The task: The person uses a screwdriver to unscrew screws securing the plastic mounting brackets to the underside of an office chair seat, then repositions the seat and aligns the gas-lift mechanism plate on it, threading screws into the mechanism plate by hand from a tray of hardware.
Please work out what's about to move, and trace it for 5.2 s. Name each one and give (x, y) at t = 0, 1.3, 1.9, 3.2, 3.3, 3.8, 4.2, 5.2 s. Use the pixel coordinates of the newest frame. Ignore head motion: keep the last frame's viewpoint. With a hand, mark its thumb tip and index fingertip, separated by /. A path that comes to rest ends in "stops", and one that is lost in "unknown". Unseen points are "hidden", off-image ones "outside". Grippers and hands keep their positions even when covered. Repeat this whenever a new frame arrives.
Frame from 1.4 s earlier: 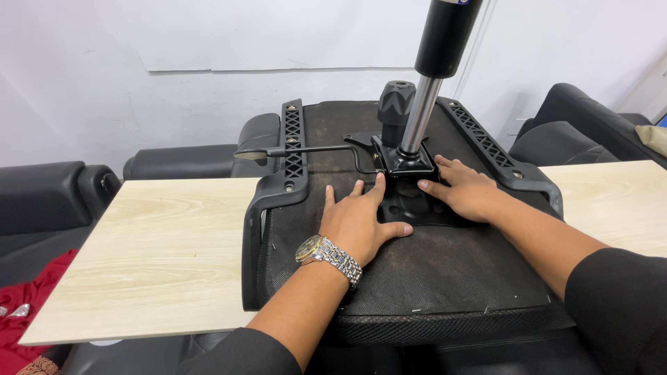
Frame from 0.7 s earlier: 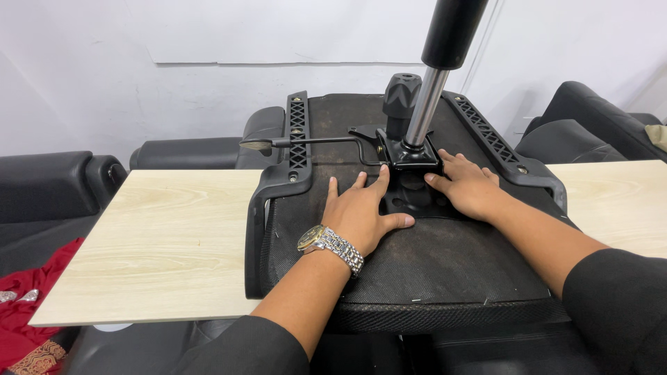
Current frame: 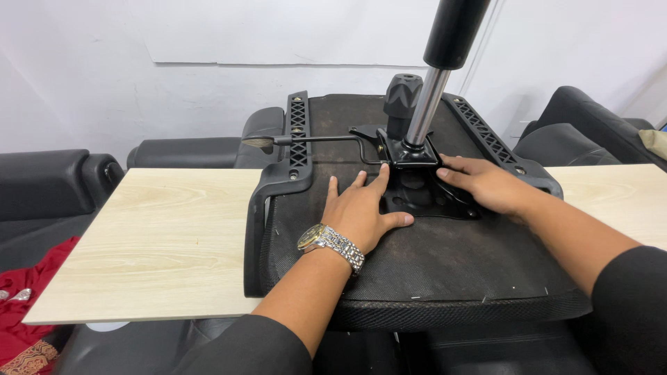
metal screw with washer: hidden hidden hidden hidden hidden (553, 244) (577, 217) (578, 210)
black plastic hardware tray: hidden (584, 204) (537, 210) (569, 237) stops
left hand: (414, 223)/(383, 166) (514, 220)/(503, 201) (566, 217)/(530, 201) (568, 233)/(543, 208) (569, 235)/(545, 208) (580, 242)/(549, 207) (582, 241)/(552, 208) (573, 216)/(568, 211)
right hand: (439, 174)/(436, 160) (590, 180)/(571, 174) (545, 247)/(535, 227) (574, 256)/(564, 244) (572, 256)/(563, 241) (564, 254)/(558, 245) (571, 223)/(575, 217) (585, 223)/(572, 200)

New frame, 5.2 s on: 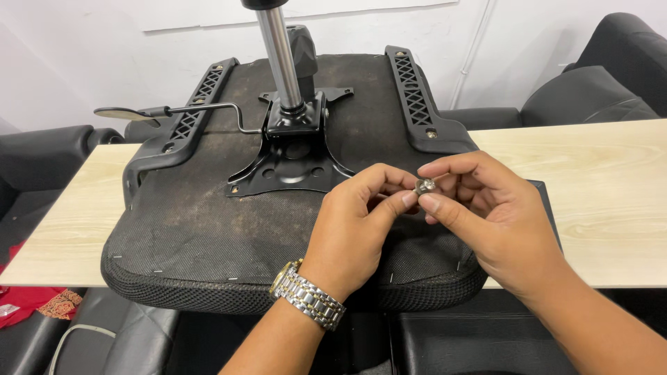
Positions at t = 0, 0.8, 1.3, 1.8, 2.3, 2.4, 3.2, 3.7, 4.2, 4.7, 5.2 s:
metal screw with washer: (424, 187) (376, 195) (343, 179) (342, 180) (342, 182) (341, 182) (339, 187) stops
left hand: (412, 195)/(417, 188) (370, 198)/(366, 193) (335, 204)/(330, 172) (335, 201)/(325, 170) (336, 203)/(325, 172) (334, 203)/(326, 174) (338, 205)/(328, 183) (333, 206)/(327, 188) stops
right hand: (428, 204)/(423, 175) (391, 202)/(380, 191) (345, 174)/(345, 172) (346, 183)/(347, 177) (346, 183)/(344, 178) (345, 181)/(343, 176) (343, 183)/(338, 176) (346, 185)/(354, 176) (338, 190)/(340, 184) (335, 188)/(343, 185) (343, 186)/(341, 180)

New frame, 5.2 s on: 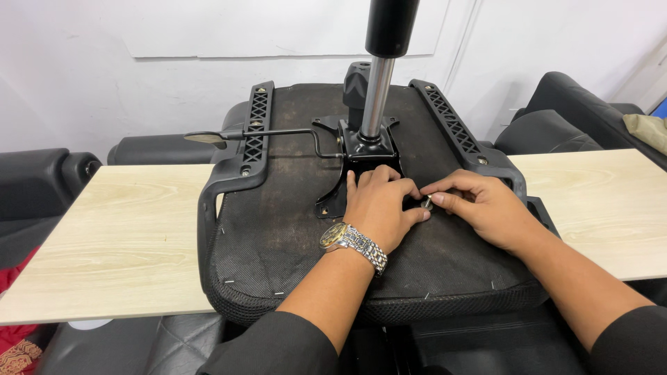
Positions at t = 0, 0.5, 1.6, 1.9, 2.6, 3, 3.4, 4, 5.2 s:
right hand: (434, 198)/(425, 193) (437, 197)/(424, 186) (435, 201)/(430, 198) (433, 198)/(438, 191) (432, 202)/(428, 196) (434, 202)/(423, 184) (425, 204)/(437, 195) (426, 205)/(440, 202) (431, 205)/(426, 184)

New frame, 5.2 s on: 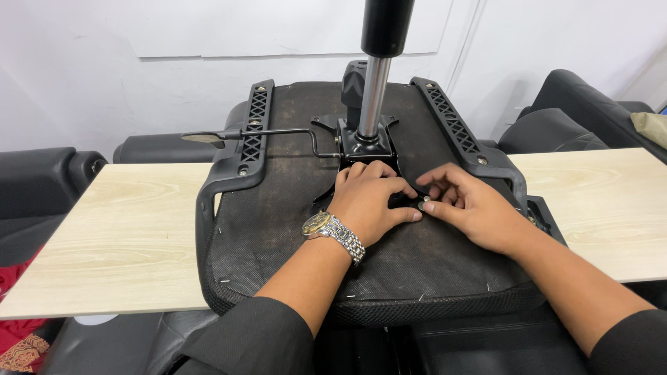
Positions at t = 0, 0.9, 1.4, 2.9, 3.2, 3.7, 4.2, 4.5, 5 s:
right hand: (425, 205)/(421, 184) (410, 204)/(440, 205) (429, 203)/(424, 197) (416, 206)/(421, 198) (420, 205)/(420, 196) (421, 204)/(420, 193) (419, 206)/(417, 191) stops

